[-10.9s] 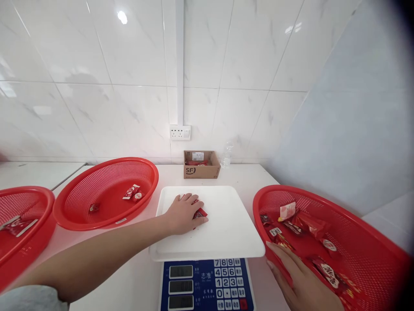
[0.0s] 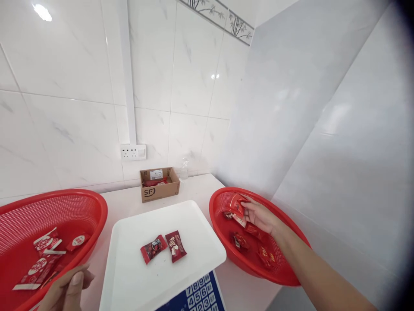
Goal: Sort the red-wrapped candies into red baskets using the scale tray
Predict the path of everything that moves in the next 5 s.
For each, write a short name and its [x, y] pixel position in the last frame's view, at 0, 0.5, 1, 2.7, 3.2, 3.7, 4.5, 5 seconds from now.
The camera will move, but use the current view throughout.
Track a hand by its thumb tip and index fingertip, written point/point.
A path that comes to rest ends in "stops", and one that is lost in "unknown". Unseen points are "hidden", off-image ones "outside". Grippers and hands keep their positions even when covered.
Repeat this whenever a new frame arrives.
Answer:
large red and yellow snack packet: [239, 208] outside [158, 309] [164, 244] [160, 254] [158, 257] [158, 257] [152, 267]
small orange-red candy packet: hidden hidden hidden hidden hidden [244, 223] [168, 228] [168, 228]
right hand: [239, 199]/[234, 198] outside/[183, 302] outside/[173, 278] [233, 232]/[225, 222] [251, 246]/[248, 240] [239, 219]/[233, 220] [182, 250]/[173, 241] [143, 279]/[141, 260]

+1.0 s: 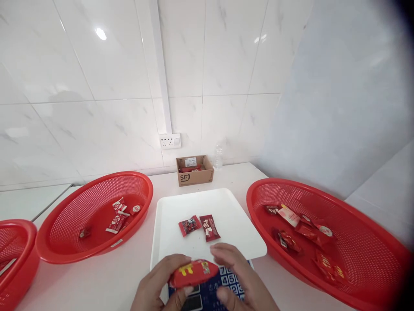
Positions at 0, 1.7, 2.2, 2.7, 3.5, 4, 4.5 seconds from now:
large red and yellow snack packet: [194, 273] [198, 223] [195, 230] [193, 233] [193, 233] [188, 239] [194, 244]
small orange-red candy packet: hidden hidden hidden [294, 219] [202, 209] [202, 209] [199, 208]
right hand: [218, 288]/[207, 253] [276, 227]/[267, 214] [302, 248]/[298, 240] [287, 213]/[277, 213] [215, 232]/[206, 223] [180, 246]/[179, 231] [195, 234]/[192, 221]

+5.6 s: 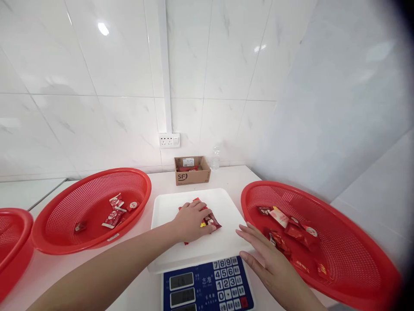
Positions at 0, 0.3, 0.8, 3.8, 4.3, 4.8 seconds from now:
dark red candy with white print: [212, 222] [209, 216] [211, 219] [208, 208] stops
small orange-red candy packet: [197, 202] [194, 201] [188, 200] [191, 202] stops
red plastic basket: [92, 209] [92, 209] [92, 209] [92, 209] [92, 209] [105, 214]
bunch of red and white KitKat candies: [116, 211] [116, 211] [116, 211] hidden [26, 215] [26, 215]
left hand: [216, 228]/[213, 215] [212, 219]/[208, 213] [212, 234]/[214, 215] unknown
right hand: [242, 251]/[235, 232] [261, 240]/[259, 226] [263, 241]/[262, 225] [262, 244]/[261, 228] [262, 245]/[261, 230] [261, 242]/[259, 228]

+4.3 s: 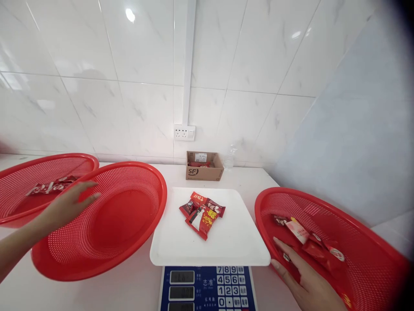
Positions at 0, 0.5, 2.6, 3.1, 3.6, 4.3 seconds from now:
large red and yellow snack packet: [202, 220] [202, 220] [202, 220] [202, 220] [206, 217] [184, 182]
red plastic basket: [101, 219] [116, 197] [138, 172] stops
red plastic basket: [42, 185] [42, 185] [39, 187] [33, 203] stops
left hand: [92, 195]/[91, 186] [120, 232]/[141, 212] [93, 180]/[86, 189] [127, 199]/[134, 190] [206, 224]/[203, 196] [188, 189]/[198, 186]

